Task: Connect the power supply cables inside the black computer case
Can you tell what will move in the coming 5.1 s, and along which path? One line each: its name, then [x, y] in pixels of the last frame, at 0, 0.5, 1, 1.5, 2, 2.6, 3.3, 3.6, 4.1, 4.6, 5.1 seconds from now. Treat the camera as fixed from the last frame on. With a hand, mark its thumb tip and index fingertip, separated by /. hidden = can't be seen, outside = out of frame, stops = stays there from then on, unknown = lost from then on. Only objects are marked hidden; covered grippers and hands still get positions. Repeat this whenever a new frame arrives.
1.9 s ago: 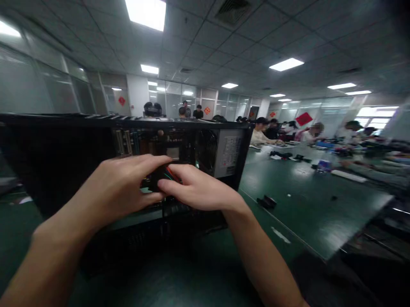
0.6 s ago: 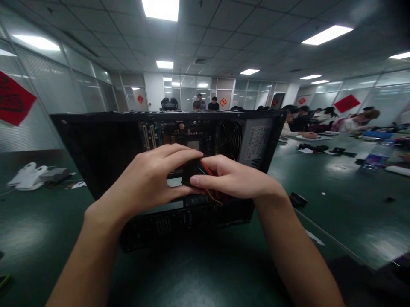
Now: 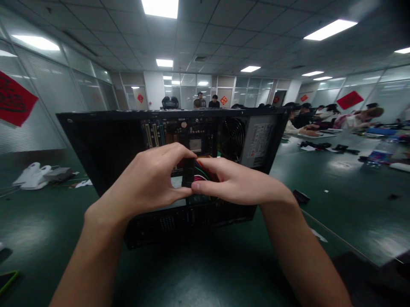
multicolored power cable bundle with connector: [197, 172] [196, 175] [189, 175] [189, 174] [190, 167] [194, 174] [189, 177] [191, 177] [191, 185] stops
left hand: [191, 184]/[194, 163] [190, 188]/[189, 167] [188, 187]/[188, 169] [187, 186]/[187, 166] [183, 178]/[190, 160] [183, 172]/[188, 152] [182, 166]/[186, 161] [186, 167]/[192, 162] [188, 176]/[190, 175] [187, 177]/[187, 178] [185, 175]/[185, 178]
right hand: [193, 188]/[189, 185] [195, 190]/[189, 191] [190, 190]/[186, 190] [190, 188]/[183, 186] [186, 177]/[182, 178] [194, 159]/[183, 152] [196, 165]/[192, 161] [200, 167]/[199, 163] [198, 177]/[199, 171] stops

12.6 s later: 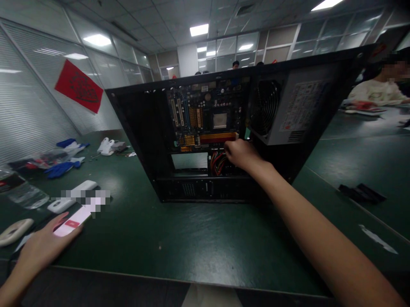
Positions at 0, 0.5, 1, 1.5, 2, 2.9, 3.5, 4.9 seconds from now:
black computer case: [224, 136] [224, 136] [224, 136] [224, 136] [224, 136] [224, 136] [224, 136] [200, 144]
multicolored power cable bundle with connector: [219, 161] [218, 161] [219, 161] [219, 162] [220, 160] [217, 158] [217, 159] [210, 149]
right hand: [227, 150]/[226, 151] [232, 152]/[227, 152] [231, 151]/[227, 152] [231, 152]/[227, 151] [230, 151]/[227, 151] [231, 151]/[226, 150] [228, 150]/[224, 148] [234, 170]/[228, 164]

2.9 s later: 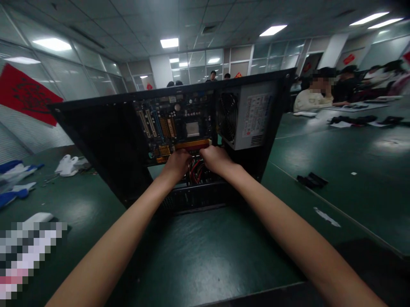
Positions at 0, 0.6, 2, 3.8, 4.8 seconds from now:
black computer case: [186, 147] [186, 147] [176, 154] [174, 159] [179, 155]
multicolored power cable bundle with connector: [195, 167] [195, 168] [186, 160] stops
left hand: [190, 160]/[193, 162] [188, 159]/[192, 160] [158, 157]/[164, 169] [144, 146]/[139, 139] [148, 159]/[154, 161]
right hand: [207, 158]/[203, 158] [205, 158]/[201, 156] [212, 177]/[206, 171] [150, 198]/[147, 187] [152, 197]/[151, 185]

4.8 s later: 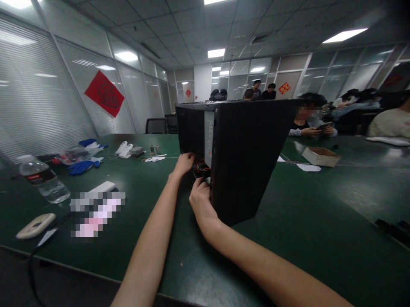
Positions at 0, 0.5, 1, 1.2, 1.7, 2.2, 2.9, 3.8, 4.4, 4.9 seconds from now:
black computer case: [231, 158] [230, 153] [234, 147] [235, 150] [229, 151] stops
multicolored power cable bundle with connector: [201, 168] [201, 168] [201, 168] [201, 168] [227, 161] [222, 154] [266, 141] [238, 143] [239, 140] [250, 136]
left hand: [194, 155]/[197, 158] [208, 161]/[206, 167] [217, 174]/[218, 172] [220, 179]/[219, 177] [219, 182]/[219, 178] [224, 164]/[224, 151] [250, 140]/[270, 119] [232, 146]/[229, 135] [229, 143]/[229, 137] [247, 151]/[250, 129]
right hand: [199, 191]/[198, 179] [229, 189]/[231, 178] [254, 178]/[261, 179] [258, 180]/[265, 182] [225, 165]/[229, 164] [223, 156]/[230, 160] [256, 131]/[257, 148] [233, 144]/[234, 149] [233, 148]/[234, 151] [246, 147]/[241, 149]

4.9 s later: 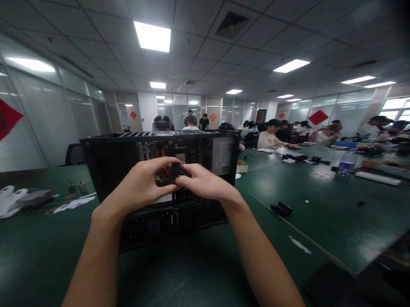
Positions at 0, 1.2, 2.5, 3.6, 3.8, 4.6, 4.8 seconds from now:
multicolored power cable bundle with connector: [179, 171] [179, 178] [182, 172] [183, 192] stops
left hand: [179, 186]/[180, 164] [177, 189]/[176, 172] [173, 165]/[175, 160] [174, 187]/[179, 186] stops
right hand: [177, 181]/[175, 183] [179, 187]/[177, 189] [187, 165]/[177, 156] [191, 189]/[190, 187] stops

